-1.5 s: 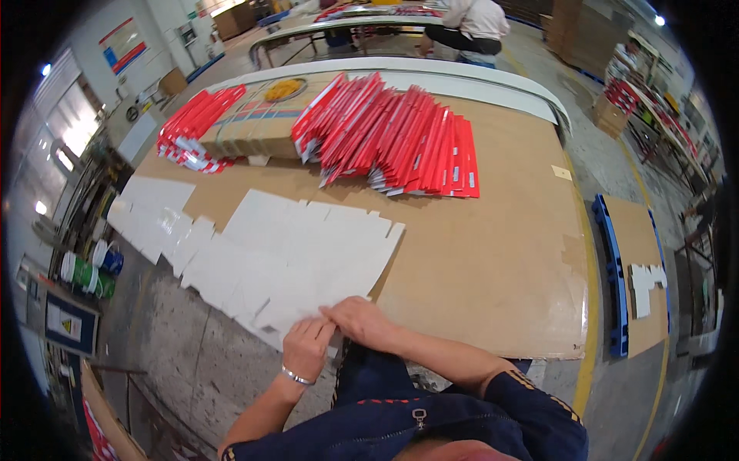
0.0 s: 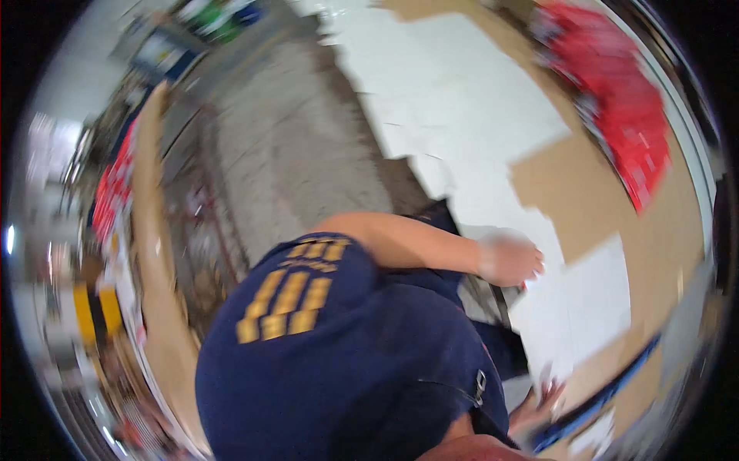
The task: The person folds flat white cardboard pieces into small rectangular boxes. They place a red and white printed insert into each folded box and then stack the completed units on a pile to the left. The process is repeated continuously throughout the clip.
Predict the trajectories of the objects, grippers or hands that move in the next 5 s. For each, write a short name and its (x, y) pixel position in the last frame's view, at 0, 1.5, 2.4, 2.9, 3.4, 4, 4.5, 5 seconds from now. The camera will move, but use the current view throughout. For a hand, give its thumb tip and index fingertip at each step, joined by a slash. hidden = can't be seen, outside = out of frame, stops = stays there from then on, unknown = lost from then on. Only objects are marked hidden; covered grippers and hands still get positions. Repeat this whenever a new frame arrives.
red and white cardboard box blank: (520, 248) (591, 299) (581, 316) (582, 323) (579, 325) (580, 323) (596, 309) (639, 182)
left hand: (515, 285)/(527, 277) (492, 232)/(503, 239) (507, 202)/(525, 161) (527, 243)/(561, 237) (518, 275)/(547, 268) (540, 279)/(571, 258) (493, 284)/(532, 248) (404, 190)/(431, 162)
right hand: (539, 385)/(563, 380) (548, 362)/(565, 351) unknown

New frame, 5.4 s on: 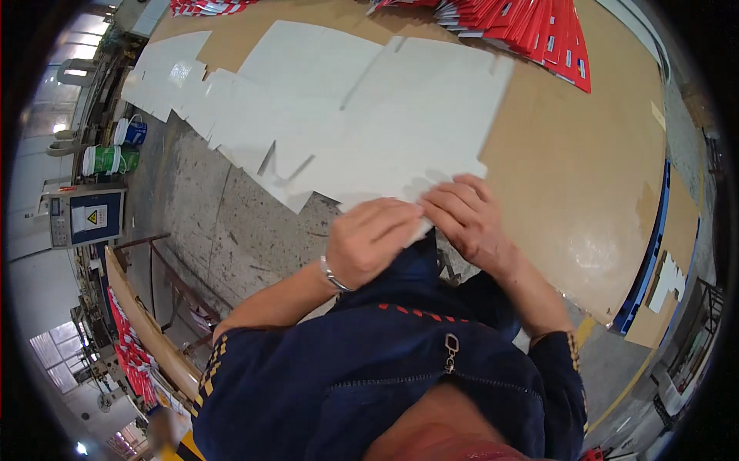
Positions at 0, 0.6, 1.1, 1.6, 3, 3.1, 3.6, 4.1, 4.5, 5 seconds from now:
red and white cardboard box blank: (369, 144) (524, 228) (551, 226) (562, 223) (563, 225) (564, 245) (548, 217) (550, 219) (559, 224) (557, 225)
left hand: (400, 237)/(412, 208) (458, 215)/(465, 200) (502, 199)/(506, 180) (545, 232)/(555, 212) (450, 194)/(455, 190) (462, 186)/(463, 177) (398, 207)/(436, 170) (447, 157)/(429, 122) (471, 222)/(501, 195) (480, 224)/(501, 196)
right hand: (447, 219)/(431, 195) (563, 316)/(576, 306) (571, 303)/(601, 301) (586, 290)/(614, 298) (572, 279)/(588, 258) (569, 278)/(591, 260) (495, 267)/(521, 230) (503, 269)/(520, 236) (533, 264)/(528, 229) (517, 268)/(518, 235)

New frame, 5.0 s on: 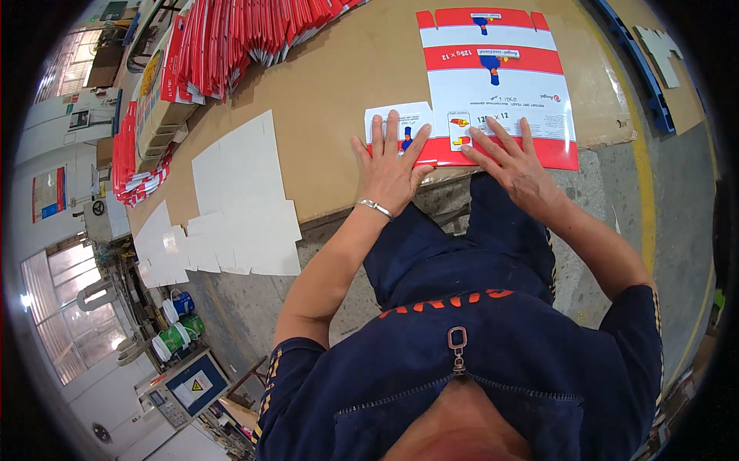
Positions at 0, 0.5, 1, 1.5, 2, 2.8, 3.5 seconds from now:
red and white cardboard box blank: (485, 104) (490, 100) (519, 104) outside outside outside outside
left hand: (431, 166)/(425, 129) (444, 147)/(417, 101) (483, 174)/(454, 131) (362, 175)/(340, 148) unknown
right hand: (499, 171)/(467, 146) (506, 175)/(474, 150) (510, 204)/(511, 181) (559, 6)/outside outside (428, 11)/(422, 8) (392, 136)/(386, 87)

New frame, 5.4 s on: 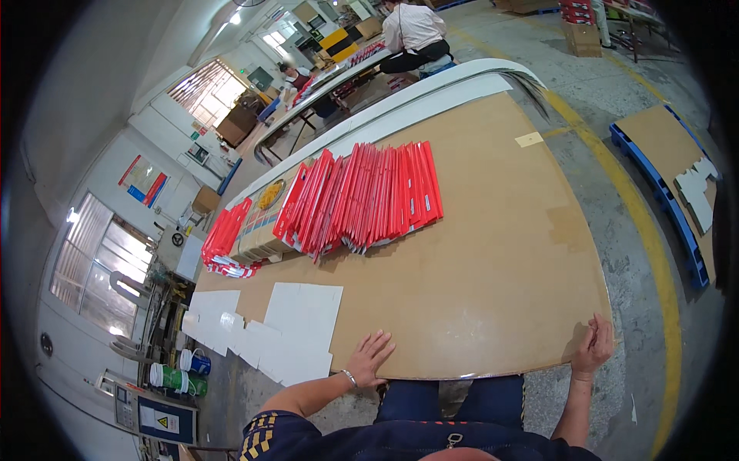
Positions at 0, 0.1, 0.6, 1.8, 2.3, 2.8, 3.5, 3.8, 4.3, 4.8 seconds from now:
red and white cardboard box blank: (281, 332) (281, 332) (281, 332) (281, 332) (281, 332) (281, 332) (281, 332) (281, 332) (277, 334) (330, 346)
left hand: (388, 381)/(395, 344) (388, 380)/(395, 343) (392, 384)/(399, 346) (395, 381)/(402, 344) (394, 381)/(401, 344) (396, 381)/(402, 343) (399, 381)/(393, 341) (353, 372)/(327, 344) (328, 368)/(320, 353) (379, 374)/(375, 374)
right hand: (596, 328)/(597, 314) (597, 327)/(599, 313) (606, 325)/(608, 315) (608, 320)/(609, 309) (607, 319)/(607, 308) (608, 318)/(608, 307) (610, 315)/(610, 304) (608, 313)/(608, 302) (607, 314)/(608, 302) (436, 359)/(426, 333)

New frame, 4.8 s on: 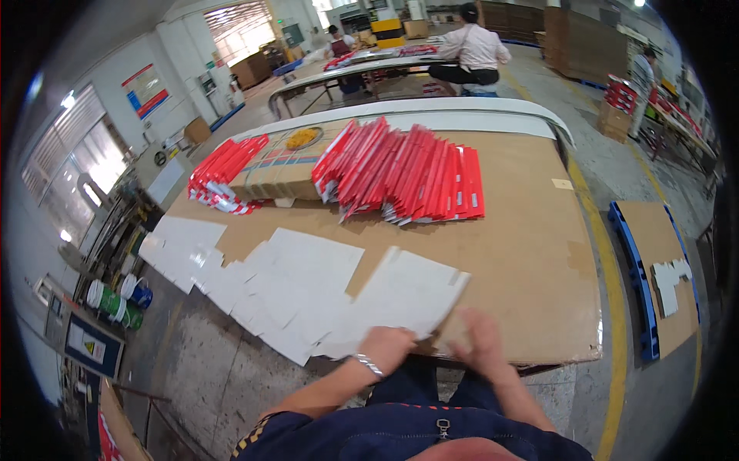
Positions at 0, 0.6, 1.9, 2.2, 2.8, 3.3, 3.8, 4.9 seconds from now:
red and white cardboard box blank: (369, 305) (373, 316) (477, 324) (474, 316) (481, 310) (514, 336) (467, 301) (457, 309)
left hand: (410, 346)/(403, 346) (350, 363)/(341, 338) (422, 334)/(421, 329) (434, 368)/(453, 351) (481, 358)/(489, 323) (481, 383)/(494, 340) (457, 390)/(469, 348) (423, 346)/(415, 307)
right hand: (465, 340)/(471, 311) (430, 379)/(410, 361) (537, 382)/(539, 365) (523, 378)/(547, 350) (545, 369)/(571, 364) (518, 367)/(512, 365) (515, 338)/(510, 319) (456, 360)/(457, 325)

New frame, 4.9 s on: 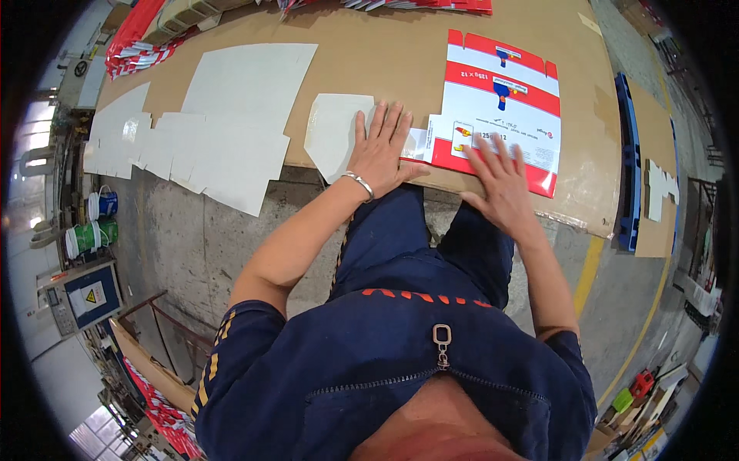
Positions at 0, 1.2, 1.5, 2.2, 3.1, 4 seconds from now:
red and white cardboard box blank: (479, 124) (493, 118) (491, 120) (507, 127) (502, 126) (521, 98)
left hand: (422, 171)/(408, 115) (320, 125)/(279, 109) (338, 109)/(342, 110) (418, 152)/(432, 118) (421, 152)/(434, 120) (384, 161)/(375, 113)
right hand: (467, 193)/(470, 146) (438, 200)/(446, 152) (444, 199)/(450, 151) (474, 178)/(455, 147) (481, 190)/(458, 158) (579, 193)/(587, 179)

